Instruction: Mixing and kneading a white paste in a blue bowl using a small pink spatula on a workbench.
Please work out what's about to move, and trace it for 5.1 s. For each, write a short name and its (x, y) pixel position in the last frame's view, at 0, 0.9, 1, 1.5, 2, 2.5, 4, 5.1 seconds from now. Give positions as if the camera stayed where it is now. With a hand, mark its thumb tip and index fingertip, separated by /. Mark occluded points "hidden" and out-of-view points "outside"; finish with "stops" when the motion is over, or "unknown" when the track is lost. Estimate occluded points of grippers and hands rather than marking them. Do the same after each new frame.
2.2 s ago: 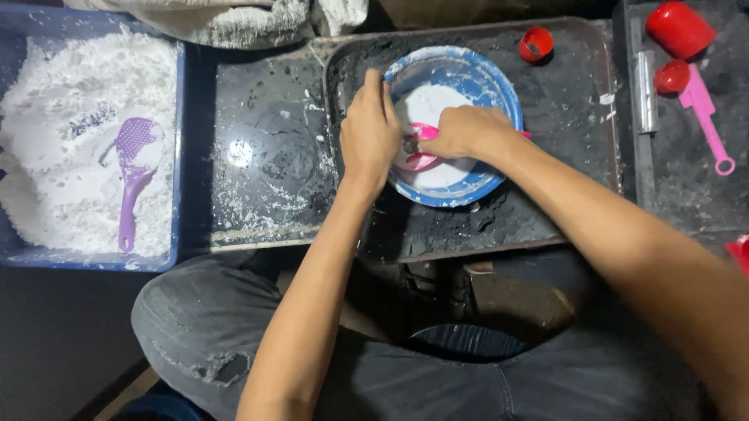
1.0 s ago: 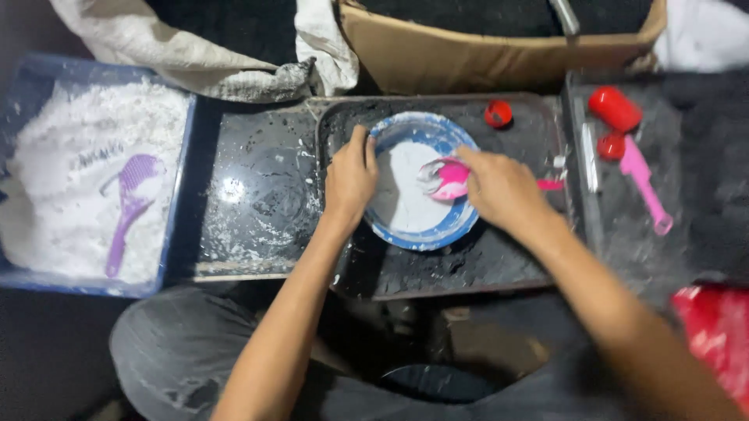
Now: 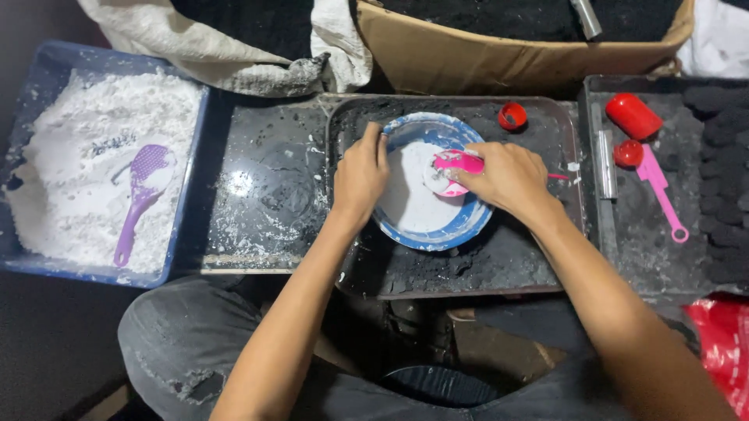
pink plastic spatula: (477, 174) (466, 170) (465, 169) (463, 174) stops
right hand: (457, 176)/(465, 154) (467, 172)/(451, 149) (457, 164)/(451, 162) (436, 167)/(456, 175) (454, 185)/(448, 157) (441, 186)/(453, 171) (438, 179)/(460, 192) (440, 190)/(452, 182)

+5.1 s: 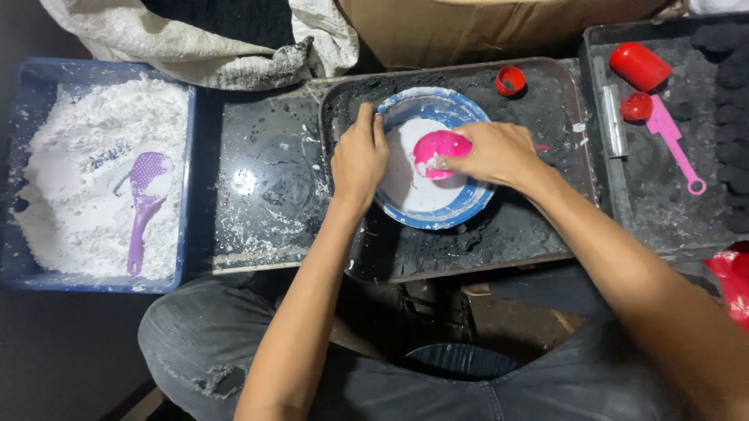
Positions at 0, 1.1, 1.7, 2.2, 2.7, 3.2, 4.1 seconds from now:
pink plastic spatula: (463, 152) (461, 148) (474, 137) (457, 134) (440, 170) (487, 167) (430, 157)
right hand: (439, 166)/(452, 157) (453, 155)/(451, 131) (463, 134)/(461, 124) (442, 145)/(449, 141) (431, 169)/(413, 164) (484, 167)/(472, 154) (418, 166)/(417, 175)

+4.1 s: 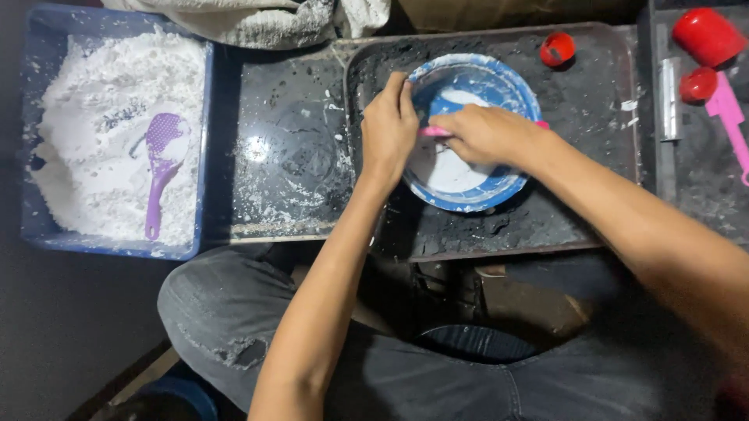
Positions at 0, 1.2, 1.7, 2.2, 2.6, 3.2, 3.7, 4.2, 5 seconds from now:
pink plastic spatula: (466, 130) (522, 111) (501, 152) (512, 172) (526, 120) (530, 123) (527, 132) (528, 136) (529, 141)
right hand: (451, 139)/(449, 149) (523, 121)/(521, 130) (484, 172)/(493, 162) (521, 192)/(497, 147) (528, 143)/(526, 113) (537, 122)/(529, 112) (513, 136)/(521, 121) (511, 140)/(521, 135) (516, 137)/(512, 124)

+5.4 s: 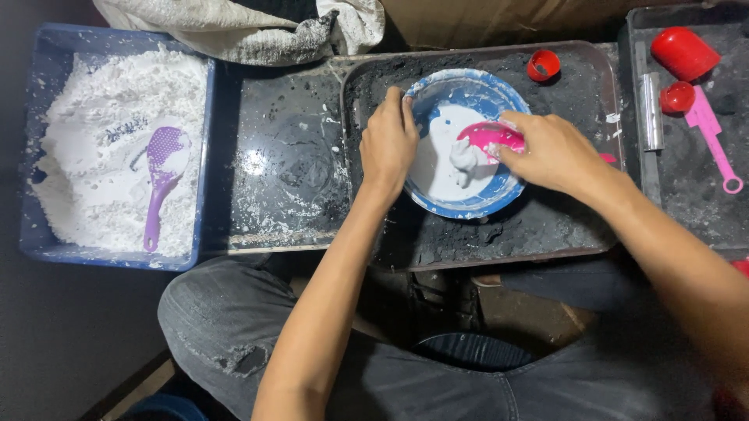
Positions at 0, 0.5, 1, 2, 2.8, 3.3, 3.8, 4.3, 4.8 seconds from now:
pink plastic spatula: (515, 144) (509, 147) (516, 141) (535, 147) (531, 140) (520, 129) (494, 142) (478, 188) (474, 116)
left hand: (404, 101)/(406, 107) (407, 103)/(407, 106) (419, 117)/(393, 104) (408, 138)/(398, 109) (410, 141)/(401, 114) (410, 138)/(403, 112) (404, 138)/(402, 123) (401, 137)/(395, 116) (407, 127)/(402, 122)
right hand: (498, 164)/(499, 148) (479, 159)/(509, 154) (494, 137)/(506, 133) (506, 140)/(520, 150) (498, 148)/(509, 130) (508, 134)/(502, 113) (481, 157)/(476, 154) (484, 195)/(459, 174) (474, 119)/(465, 114)

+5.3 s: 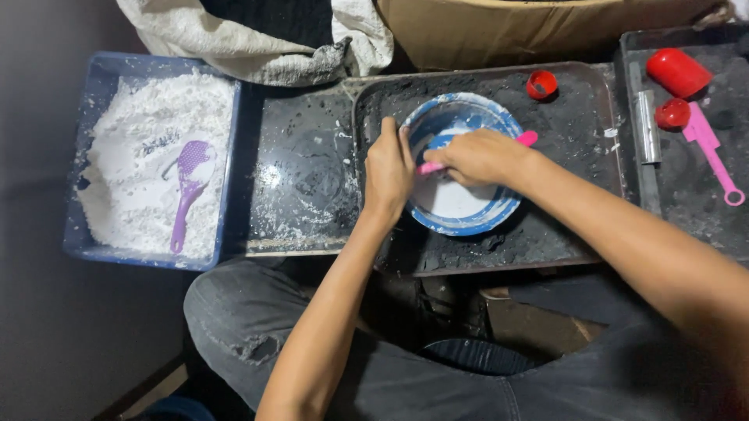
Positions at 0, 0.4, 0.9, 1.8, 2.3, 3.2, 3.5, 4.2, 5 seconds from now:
pink plastic spatula: (461, 159) (489, 130) (515, 138) (493, 207) (513, 151) (484, 183) (481, 161) (450, 164) (488, 163)
right hand: (452, 173)/(435, 170) (489, 136)/(472, 122) (505, 138)/(496, 135) (489, 217)/(478, 201) (515, 157)/(508, 141) (483, 193)/(476, 191) (480, 171)/(469, 162) (441, 170)/(431, 170) (478, 177)/(482, 175)

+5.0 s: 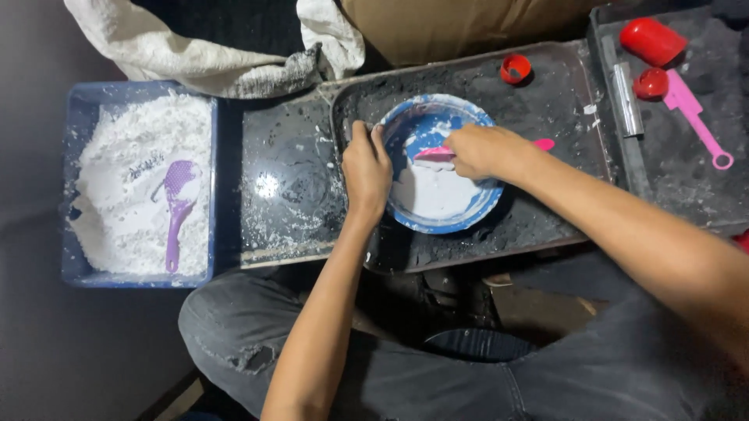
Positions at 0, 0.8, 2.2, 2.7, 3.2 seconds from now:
pink plastic spatula: (468, 152) (464, 186) (484, 182) (476, 206) (461, 144)
right hand: (459, 167)/(464, 164) (464, 193)/(445, 189) (471, 197)/(480, 197) (467, 215)/(461, 197) (457, 155)/(449, 146)

